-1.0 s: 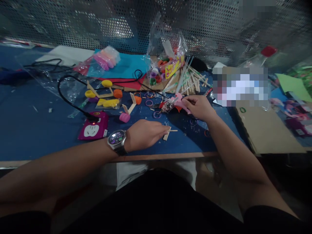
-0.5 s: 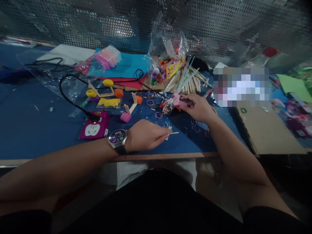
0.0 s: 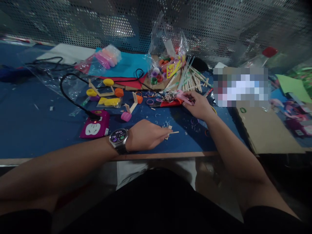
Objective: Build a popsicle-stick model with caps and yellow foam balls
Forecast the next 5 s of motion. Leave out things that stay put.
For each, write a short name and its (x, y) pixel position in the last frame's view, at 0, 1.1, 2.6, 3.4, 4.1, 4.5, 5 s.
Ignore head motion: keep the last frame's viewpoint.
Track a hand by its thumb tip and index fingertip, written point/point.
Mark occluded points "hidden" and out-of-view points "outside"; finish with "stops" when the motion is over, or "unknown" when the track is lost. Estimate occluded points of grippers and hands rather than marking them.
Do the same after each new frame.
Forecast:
long thin wooden stick: (170, 133) (161, 119) (163, 136) (163, 136) (163, 136) (163, 136) (166, 134)
left hand: (166, 135)/(169, 134) (161, 119)/(164, 115) (163, 128)/(163, 114) (163, 127)/(161, 111) (167, 132)/(167, 115) (165, 134)/(162, 133) (166, 133)/(162, 134)
right hand: (182, 103)/(181, 96) (182, 102)/(181, 91) (184, 102)/(180, 95) (185, 100)/(180, 93) (185, 98)/(182, 92) (182, 103)/(179, 96) (181, 100)/(181, 95)

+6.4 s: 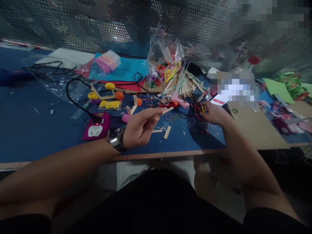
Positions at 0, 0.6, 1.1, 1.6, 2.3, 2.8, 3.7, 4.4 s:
long thin wooden stick: (162, 113) (163, 111) (162, 102) (154, 99) (168, 107) (167, 106) (163, 112) (163, 123)
scissors with red and yellow handles: (200, 109) (217, 105) (197, 113) (189, 113) (193, 119) (209, 113) (202, 123) (202, 123)
left hand: (156, 121)/(164, 110) (158, 120)/(169, 114) (158, 111)/(163, 111) (160, 106)/(161, 108) (165, 116)/(166, 121) (163, 115)/(168, 118) (165, 120)/(165, 128) (168, 129)/(171, 134)
right hand: (200, 114)/(200, 106) (217, 111)/(214, 104) (194, 125)/(192, 113) (188, 123)/(176, 112) (190, 124)/(180, 124) (201, 111)/(204, 109) (165, 115)/(167, 120) (177, 105)/(173, 105)

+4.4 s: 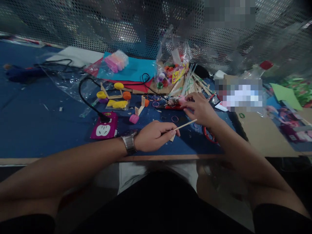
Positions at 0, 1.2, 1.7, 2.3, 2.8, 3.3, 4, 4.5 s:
long thin wooden stick: (178, 127) (180, 134) (178, 141) (170, 130) (170, 140) (173, 140) (170, 138) (163, 142)
red utility knife: (173, 108) (175, 109) (211, 102) (200, 141) (197, 151) (188, 152) (185, 148) (187, 150)
left hand: (176, 131)/(178, 137) (176, 137)/(178, 141) (174, 142)/(176, 141) (168, 133)/(171, 128) (170, 141)/(172, 140) (170, 141)/(176, 141) (168, 141)/(174, 139) (171, 144)/(176, 135)
right hand: (184, 108)/(179, 107) (180, 110)/(176, 106) (215, 113)/(211, 108) (203, 148)/(197, 136) (196, 159)/(191, 146) (187, 170)/(183, 146) (185, 169)/(179, 145) (186, 166)/(181, 145)

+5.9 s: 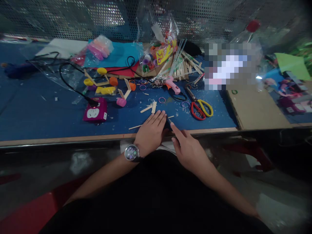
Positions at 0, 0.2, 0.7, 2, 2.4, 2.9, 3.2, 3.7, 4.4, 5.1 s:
long thin wooden stick: (151, 123) (151, 123) (151, 123) (150, 123) (150, 122) (149, 117) (148, 117) (161, 116) (117, 92) (124, 96)
red utility knife: (171, 126) (170, 127) (169, 126) (180, 132) (188, 129) stops
left hand: (167, 128)/(167, 115) (166, 128)/(167, 115) (166, 128)/(167, 116) (158, 118)/(161, 122) (158, 120)/(159, 122) (158, 120)/(158, 120) (157, 116)/(156, 115) (157, 117)/(157, 115) (127, 100)/(118, 93) (129, 104)/(124, 101)
right hand: (174, 139)/(170, 124) (173, 142)/(168, 126) (174, 143)/(167, 126) (179, 139)/(177, 121) (186, 136)/(185, 120) stops

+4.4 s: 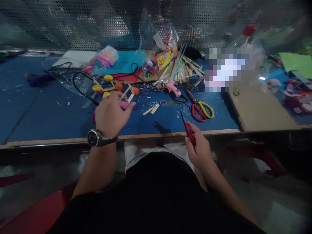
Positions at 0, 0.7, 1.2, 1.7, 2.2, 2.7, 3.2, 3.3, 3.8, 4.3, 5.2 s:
long thin wooden stick: (122, 96) (128, 99) (139, 113) (141, 122) (131, 122) (142, 110) stops
popsicle-stick model with pink and orange caps: (130, 98) (134, 99) (144, 108) (150, 111) stops
left hand: (131, 103)/(123, 97) (133, 107)/(128, 105) (145, 115)/(139, 110) (155, 119)/(147, 115) (153, 118)/(143, 113) (142, 111)/(145, 112) (141, 110)/(145, 111) stops

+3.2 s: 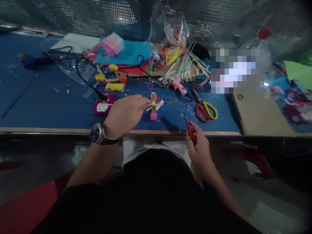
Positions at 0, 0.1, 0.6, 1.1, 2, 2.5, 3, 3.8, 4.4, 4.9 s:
long thin wooden stick: (146, 105) (146, 105) (146, 105) (146, 105) (147, 104) (147, 104) (147, 104) (160, 124) (163, 123) (163, 123)
red utility knife: (190, 130) (191, 130) (191, 130) (191, 130) (191, 130) (191, 130) (191, 131) (195, 129) (185, 136) (182, 131)
left hand: (146, 105)/(149, 106) (145, 105)/(149, 106) (144, 105)/(149, 106) (144, 105)/(149, 106) (144, 105)/(148, 106) (146, 105)/(149, 105) (147, 106)/(149, 107) (170, 123)/(174, 121) (173, 120)/(176, 122) (173, 120)/(176, 122)
right hand: (187, 136)/(188, 122) (187, 135)/(189, 122) (187, 136)/(188, 121) (187, 136)/(189, 122) (187, 136)/(188, 121) (187, 136)/(188, 121) (187, 136)/(189, 122) (193, 135)/(193, 119) (184, 143)/(182, 127) (183, 143)/(181, 125)

